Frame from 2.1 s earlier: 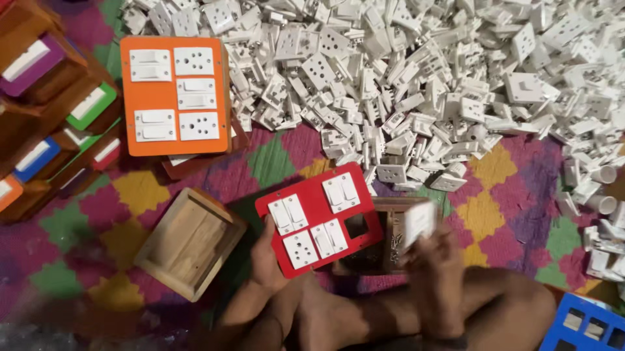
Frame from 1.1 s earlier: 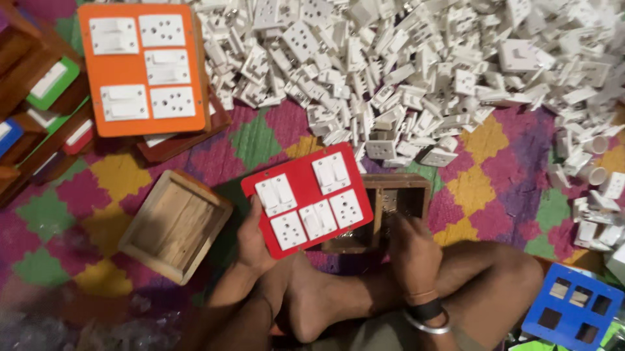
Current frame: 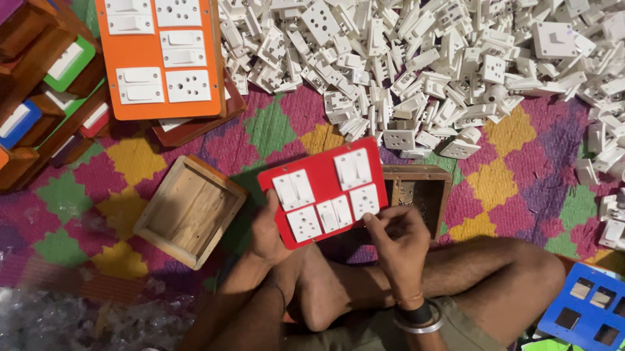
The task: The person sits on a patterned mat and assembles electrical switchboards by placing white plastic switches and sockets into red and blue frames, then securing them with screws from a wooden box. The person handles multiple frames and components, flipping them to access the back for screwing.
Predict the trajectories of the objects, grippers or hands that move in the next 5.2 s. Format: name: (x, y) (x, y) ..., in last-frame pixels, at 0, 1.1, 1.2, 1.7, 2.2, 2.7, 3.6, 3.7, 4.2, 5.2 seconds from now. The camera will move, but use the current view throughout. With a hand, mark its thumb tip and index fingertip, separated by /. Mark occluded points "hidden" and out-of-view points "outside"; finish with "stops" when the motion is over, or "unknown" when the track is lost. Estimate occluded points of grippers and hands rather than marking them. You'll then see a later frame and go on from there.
red switchboard plate: (323, 193) (329, 199) (328, 199) (322, 212) (309, 200) (273, 244) (297, 229) (301, 228) (300, 239) (305, 236)
white socket: (364, 202) (369, 209) (368, 208) (358, 226) (339, 213) (281, 207) (289, 190) (297, 191) (315, 204) (313, 201)
left hand: (267, 192)/(303, 175) (278, 194)/(311, 181) (277, 193)/(309, 179) (262, 202)/(297, 190) (318, 263)/(300, 204) (238, 273)/(273, 216) (247, 243)/(283, 210) (252, 243)/(276, 198) (265, 254)/(291, 197) (265, 249)/(288, 194)
right hand: (371, 217)/(382, 217) (382, 214)/(377, 206) (378, 209)/(376, 200) (360, 218)/(378, 198) (363, 197)/(364, 160) (304, 169)/(285, 162) (364, 246)/(362, 237) (365, 240)/(365, 233) (342, 222)/(342, 212) (326, 215)/(334, 209)

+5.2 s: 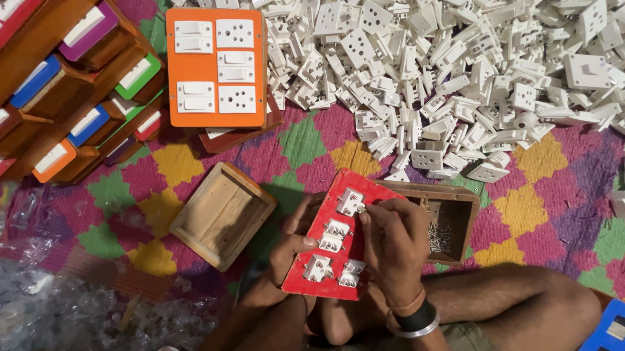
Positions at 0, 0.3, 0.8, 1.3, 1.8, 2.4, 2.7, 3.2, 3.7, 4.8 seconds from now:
red switchboard plate: (341, 234) (340, 236) (344, 238) (350, 234) (356, 238) (344, 236) (344, 234) (348, 236) (352, 235) (356, 238)
white socket: (351, 203) (351, 205) (352, 204) (353, 203) (360, 207) (347, 204) (350, 204) (366, 208) stops
left hand: (306, 241)/(327, 196) (306, 243)/(325, 198) (307, 243)/(328, 198) (308, 238)/(317, 197) (316, 245)/(333, 201) (307, 245)/(324, 200) (309, 241)/(324, 197) (323, 246)/(338, 199) (327, 243)/(342, 200) (326, 241)/(346, 198)
right hand: (364, 215)/(372, 209) (365, 216)/(376, 209) (355, 232)/(376, 212) (416, 239)/(418, 234) (384, 244)/(388, 241) (386, 248)/(386, 239) (410, 231)/(411, 227) (387, 219)/(385, 215) (391, 218)/(391, 214) (370, 234)/(389, 224)

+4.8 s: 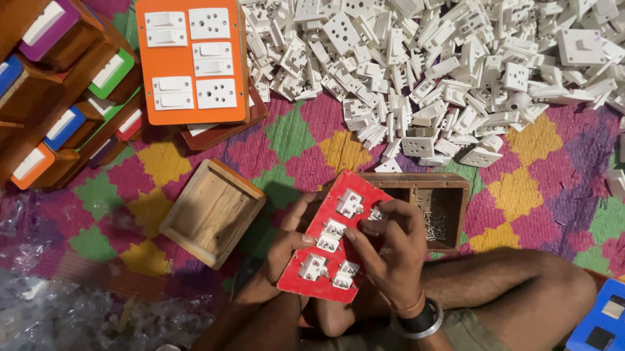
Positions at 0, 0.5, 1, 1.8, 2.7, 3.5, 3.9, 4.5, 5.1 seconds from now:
red switchboard plate: (337, 237) (335, 236) (320, 217) (323, 246) (317, 245) (315, 253) (341, 227) (382, 249) (359, 233)
white socket: (350, 203) (348, 203) (315, 183) (349, 217) hidden hidden hidden (418, 272) (387, 269)
left hand: (305, 241)/(326, 195) (305, 240)/(324, 197) (277, 228)/(285, 185) (312, 259)/(327, 207) (311, 259)/(328, 206) (310, 268)/(325, 213) (313, 251)/(327, 201) (378, 305)/(407, 290) (350, 294)/(369, 282)
right hand: (349, 232)/(369, 221) (353, 234)/(377, 206) (383, 233)/(385, 228) (369, 228)/(368, 217) (348, 220)/(350, 214) (352, 217)/(362, 215) (415, 211)/(409, 188) (442, 209)/(428, 184) (475, 199)/(440, 176)

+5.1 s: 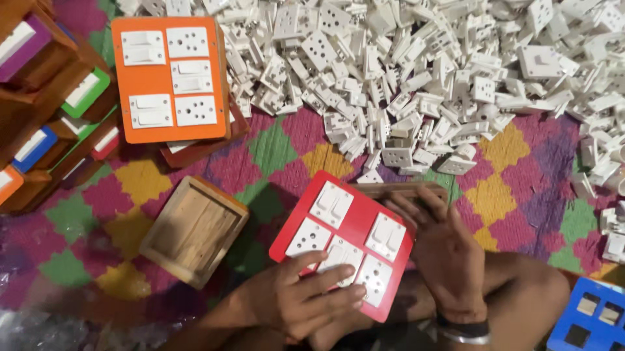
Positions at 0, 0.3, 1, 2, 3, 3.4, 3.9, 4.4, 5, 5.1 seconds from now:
red switchboard plate: (344, 246) (346, 250) (326, 244) (221, 222) hidden hidden hidden hidden (134, 51) (134, 51)
white socket: (373, 281) (375, 283) (339, 273) (238, 207) hidden hidden hidden hidden (157, 1) (157, 1)
shallow wooden switchboard box: (194, 232) (194, 232) (194, 232) (220, 236) hidden hidden hidden hidden (198, 58) (198, 58)
dark blue switchboard plate: (591, 318) (591, 318) (591, 318) (591, 318) (591, 318) (617, 332) outside outside (612, 242) (476, 207)
wooden switchboard box with orange sides: hidden hidden hidden hidden hidden (550, 294) (618, 290) (585, 267) (558, 217) (439, 190)
left hand: (337, 309)/(355, 295) (338, 314)/(356, 301) (308, 306)/(320, 239) (270, 250)/(244, 197) (374, 248)/(377, 235) (353, 243)/(356, 225) (307, 243)/(284, 212) (324, 243)/(304, 210) (405, 313)/(411, 231) (397, 310)/(402, 218)
right hand: (453, 208)/(419, 186) (455, 228)/(426, 207) (345, 213)/(352, 197) (392, 219)/(390, 205) (597, 278)/(624, 273) outside outside (614, 255)/outside (559, 282)/outside (429, 261)/(579, 192)

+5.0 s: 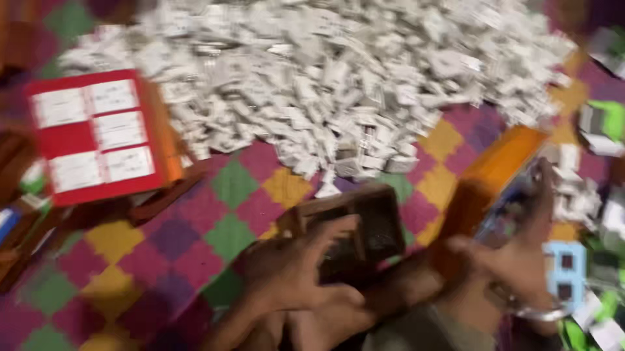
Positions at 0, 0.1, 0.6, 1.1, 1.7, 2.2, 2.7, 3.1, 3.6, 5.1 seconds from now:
dark blue switchboard plate: (513, 205) (399, 204) (193, 262) (209, 254) (300, 228) (289, 189) (294, 197) (297, 203) (292, 201) (304, 176)
wooden switchboard box with orange sides: (483, 195) (383, 197) (201, 251) (210, 248) (185, 216) stops
left hand: (347, 295)/(340, 227) (333, 292)/(325, 217) (184, 258)/(163, 225) (233, 276)/(188, 227) (229, 221)/(260, 200) (235, 180)/(257, 172) (247, 154)/(266, 151) (244, 170)/(265, 164) (238, 182)/(263, 173) (243, 168)/(278, 155)
right hand: (452, 241)/(545, 159) (353, 247)/(439, 169) (218, 269)/(235, 229) (287, 243)/(283, 220) (338, 197)/(330, 190) outside outside (335, 29)/outside (365, 94)/(366, 61) (402, 123)/(412, 98)

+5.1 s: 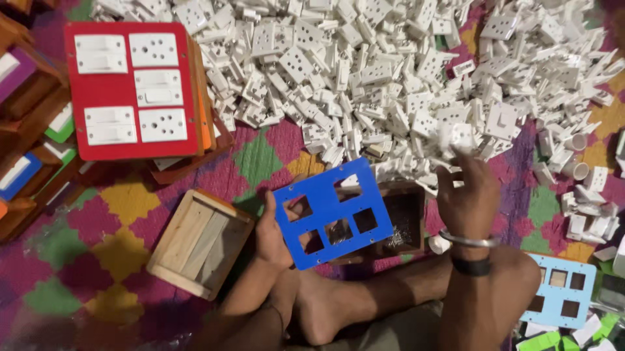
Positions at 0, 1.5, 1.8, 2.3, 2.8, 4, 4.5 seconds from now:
dark blue switchboard plate: (330, 214) (335, 213) (334, 209) (344, 216) (324, 206) (335, 202) (332, 203)
narrow white switch: (457, 138) (299, 211) (299, 207) (310, 213) (283, 211) (301, 208) (299, 205)
narrow white switch: hidden (368, 119) (390, 112) (322, 207) (297, 205) (314, 200) (311, 198)
left hand: (267, 193)/(303, 180) (303, 205)/(309, 184) (302, 199)/(310, 178) (311, 200)/(323, 189) (296, 202)/(299, 190) (310, 200)/(310, 177) (312, 205)/(312, 179)
right hand: (437, 168)/(453, 146) (355, 123)/(369, 105) (385, 121)/(396, 113) (333, 207)/(327, 181) (398, 224)/(401, 215) (328, 222)/(325, 215) (324, 217)/(325, 213)

